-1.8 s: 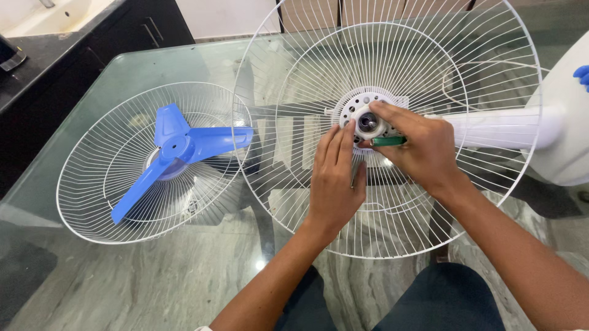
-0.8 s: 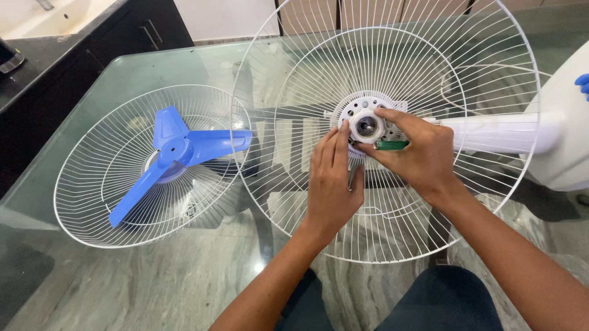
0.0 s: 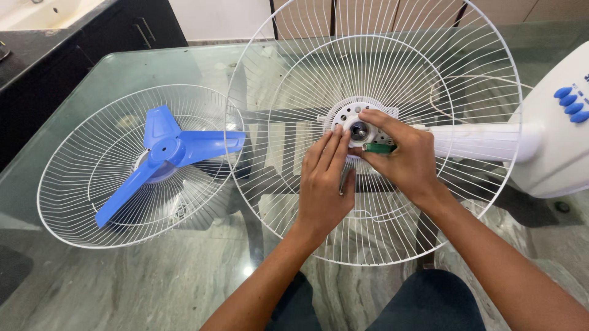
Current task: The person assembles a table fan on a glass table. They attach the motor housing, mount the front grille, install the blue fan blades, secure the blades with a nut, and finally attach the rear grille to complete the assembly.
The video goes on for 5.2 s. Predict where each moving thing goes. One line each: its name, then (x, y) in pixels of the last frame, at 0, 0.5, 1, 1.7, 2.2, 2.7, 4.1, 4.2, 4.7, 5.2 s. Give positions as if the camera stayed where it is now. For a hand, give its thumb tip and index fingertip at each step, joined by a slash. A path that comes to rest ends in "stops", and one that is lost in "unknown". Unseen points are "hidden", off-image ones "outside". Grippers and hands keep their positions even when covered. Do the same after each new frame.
green-handled screwdriver: (378, 148) (380, 151) (384, 149) (440, 147) (502, 176) (505, 169) stops
left hand: (350, 172)/(347, 132) (350, 172)/(349, 136) (348, 173)/(345, 129) (374, 132)/(344, 110) (351, 141)/(378, 100) (373, 138)/(353, 105) (353, 148)/(367, 106) (351, 144)/(375, 105) (379, 133)/(351, 101) (380, 129)/(350, 107)
right hand: (356, 153)/(360, 113) (370, 156)/(351, 111) (355, 151)/(370, 123) (422, 140)/(439, 136) (483, 152)/(494, 151) (480, 146)/(508, 141) (482, 154)/(504, 141) stops

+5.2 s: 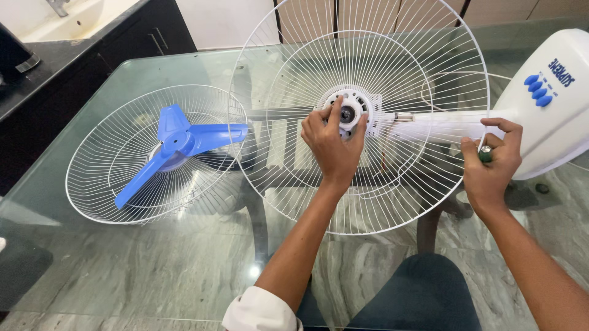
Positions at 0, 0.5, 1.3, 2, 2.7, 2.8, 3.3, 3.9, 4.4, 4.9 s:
left hand: (368, 119)/(341, 99) (357, 128)/(333, 87) (372, 120)/(333, 92) (363, 130)/(350, 85) (364, 133)/(334, 99) (367, 122)/(330, 95) (362, 126)/(340, 91) (343, 136)/(366, 96) (347, 131)/(359, 94) (292, 150)/(296, 141)

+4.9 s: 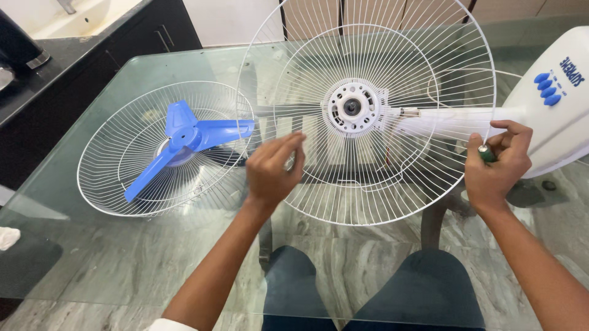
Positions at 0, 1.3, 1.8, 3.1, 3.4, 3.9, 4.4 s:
blue three-blade fan propeller: (183, 137) (175, 130) (215, 103) (360, 115) (357, 105) (356, 110) (356, 111)
green-handled screwdriver: (486, 154) (493, 156) (504, 154) (496, 158) stops
left hand: (299, 145)/(303, 136) (165, 144)/(165, 139) (205, 138)/(210, 123) (343, 139)/(349, 130) (341, 135)/(347, 125) (341, 138)/(346, 126) (337, 143)/(345, 126)
right hand: (475, 139)/(494, 131) (478, 149)/(483, 166) (484, 146)/(502, 139) (475, 144)/(494, 143) stops

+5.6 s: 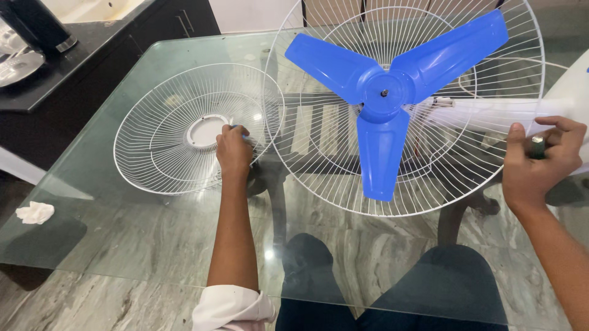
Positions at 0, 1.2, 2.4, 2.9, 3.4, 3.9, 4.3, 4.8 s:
blue cap nut: (239, 132) (269, 96) (317, 121) (316, 121) (326, 112) stops
green-handled screwdriver: (537, 146) (485, 75) (468, 94) (492, 57) (473, 76) (479, 70) (482, 70) (478, 59)
small metal tool: hidden (273, 120) hidden hidden (320, 133) stops
left hand: (242, 142)/(247, 134) (272, 105)/(272, 90) (320, 108)/(317, 100) (319, 109)/(316, 101) (340, 109)/(324, 100) (336, 107)/(322, 99) stops
right hand: (517, 139)/(537, 131) (461, 67)/(473, 73) (433, 96)/(449, 100) (452, 45)/(457, 50) (440, 73)/(445, 77) (441, 62)/(444, 70) (441, 62)/(440, 76) (451, 52)/(466, 53)

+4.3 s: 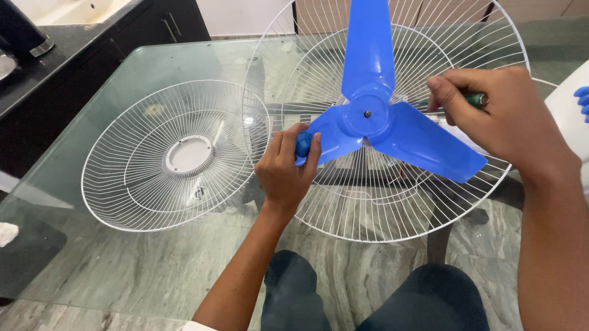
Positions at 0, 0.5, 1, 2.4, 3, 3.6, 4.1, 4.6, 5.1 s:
blue three-blade fan propeller: (367, 114) (367, 113) (368, 114) (373, 111) (383, 109) (380, 113) (382, 112) (383, 113) (379, 118)
blue cap nut: (303, 143) (300, 143) (314, 140) (340, 136) (368, 112) (369, 104) (370, 108) (375, 110) (376, 115)
green-handled screwdriver: (474, 99) (470, 86) (456, 107) (449, 98) (444, 97) (453, 94) (453, 94) (439, 102) (422, 115)
left hand: (317, 132)/(303, 125) (314, 132)/(302, 125) (329, 142)/(315, 123) (353, 147)/(336, 120) (370, 128)/(372, 93) (362, 96)/(368, 111) (368, 100)/(367, 108) (388, 121)/(370, 103) (385, 129)/(382, 99)
right hand: (430, 90)/(429, 102) (441, 78)/(457, 78) (419, 99)/(422, 98) (415, 107)/(426, 97) (425, 101)/(415, 83) (428, 96)/(421, 81) (430, 98)/(421, 83) (418, 107)/(414, 95) (396, 124)/(395, 109)

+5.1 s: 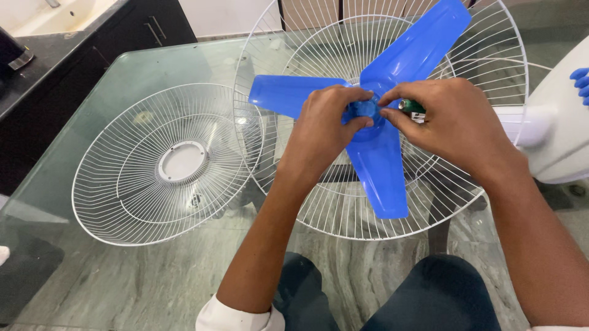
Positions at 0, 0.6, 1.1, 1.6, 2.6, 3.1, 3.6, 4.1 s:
green-handled screwdriver: (411, 107) (395, 116) (399, 109) (399, 108) (409, 106) (381, 120) (398, 113) (377, 124)
left hand: (375, 123)/(370, 93) (365, 135)/(348, 91) (357, 129)/(359, 99) (352, 134)/(345, 119) (358, 126)/(350, 99) (357, 131)/(355, 119) (360, 123)/(362, 92) (356, 131)/(359, 121)
right hand: (385, 118)/(384, 101) (384, 124)/(358, 91) (386, 122)/(363, 88) (379, 117)/(356, 68) (393, 115)/(371, 70) (383, 130)/(353, 75) (396, 121)/(373, 65) (385, 136)/(350, 74)

